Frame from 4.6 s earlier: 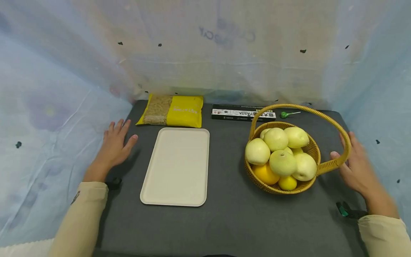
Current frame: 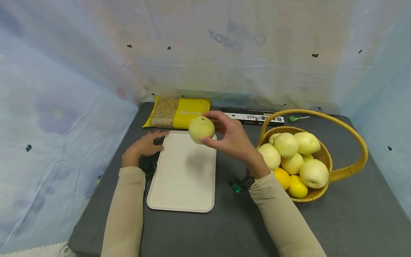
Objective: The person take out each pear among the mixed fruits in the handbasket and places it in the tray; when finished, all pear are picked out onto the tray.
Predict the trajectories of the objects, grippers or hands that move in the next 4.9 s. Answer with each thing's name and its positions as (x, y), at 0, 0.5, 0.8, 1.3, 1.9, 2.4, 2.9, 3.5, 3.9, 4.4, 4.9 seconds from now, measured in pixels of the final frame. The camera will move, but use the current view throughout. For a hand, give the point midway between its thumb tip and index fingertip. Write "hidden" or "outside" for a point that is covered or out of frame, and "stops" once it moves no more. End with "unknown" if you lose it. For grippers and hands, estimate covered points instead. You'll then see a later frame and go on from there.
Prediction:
yellow-green pear: (201, 129) (183, 129) (178, 133) (175, 140) stops
right hand: (199, 129) (179, 127) (173, 132) (170, 138) (175, 141) (200, 160) (253, 172) (278, 164) (267, 154) stops

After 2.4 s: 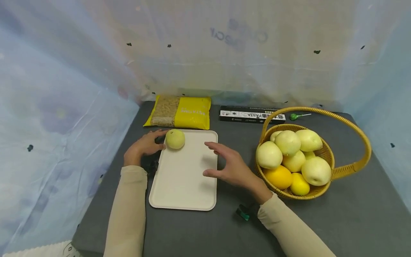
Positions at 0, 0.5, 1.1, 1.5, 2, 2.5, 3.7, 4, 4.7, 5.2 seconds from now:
yellow-green pear: (269, 155) (269, 155) (269, 155) (268, 154) (268, 158) (269, 159) (243, 134) (227, 130) (201, 132) (196, 139)
right hand: (201, 159) (255, 170) (280, 162) (268, 152) (266, 154) (265, 153) (242, 131) (225, 128) (196, 131) (192, 138)

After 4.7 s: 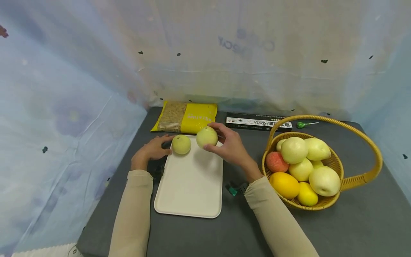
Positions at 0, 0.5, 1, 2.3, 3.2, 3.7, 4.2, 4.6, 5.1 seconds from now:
yellow-green pear: (207, 138) (202, 144) stops
yellow-green pear: (294, 150) (294, 150) (294, 150) (294, 150) (294, 150) (291, 150) (294, 154) (289, 159) (255, 162)
right hand: (203, 136) (198, 143) (198, 144) (294, 167) (287, 157) (288, 152) (292, 153) (289, 159) (254, 162)

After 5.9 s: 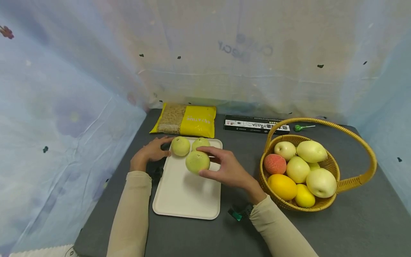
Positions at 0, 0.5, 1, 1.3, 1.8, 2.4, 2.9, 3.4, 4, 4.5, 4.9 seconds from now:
yellow-green pear: (197, 162) (179, 165) (175, 163) stops
yellow-green pear: (321, 183) (321, 183) (321, 183) (321, 183) (321, 183) (321, 183) (321, 183) (315, 179) (315, 180) (298, 172) (264, 163)
right hand: (194, 162) (175, 165) (172, 163) (171, 160) (207, 174) (290, 174) (310, 176) (309, 177) (308, 176) (289, 169) (258, 163)

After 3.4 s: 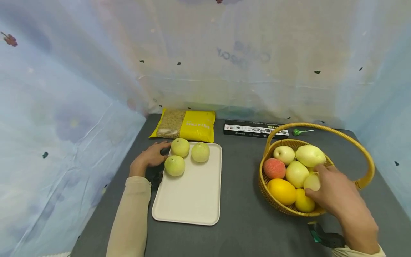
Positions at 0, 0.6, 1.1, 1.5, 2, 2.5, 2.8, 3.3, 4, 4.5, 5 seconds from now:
yellow-green pear: (200, 152) (200, 152) (200, 152) (200, 152) (200, 152) (200, 152) (198, 148) (198, 144) stops
yellow-green pear: (315, 183) (314, 183) (297, 175) (264, 167) (225, 168) (208, 166) (201, 168) (196, 165) stops
right hand: (309, 181) (308, 180) (289, 173) (258, 167) (220, 168) (203, 166) (197, 167) (192, 165) (230, 165) (286, 149) (305, 141)

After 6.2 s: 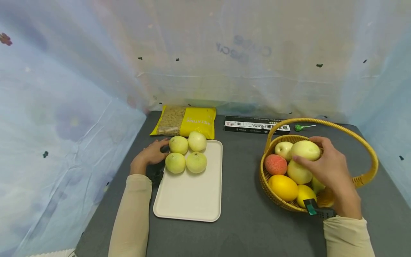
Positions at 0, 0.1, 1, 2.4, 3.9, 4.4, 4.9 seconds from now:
yellow-green pear: (306, 151) (301, 152) (286, 158) (190, 182) (172, 179) stops
right hand: (302, 147) (298, 149) (281, 157) (184, 185) (166, 181) (187, 182) (258, 171)

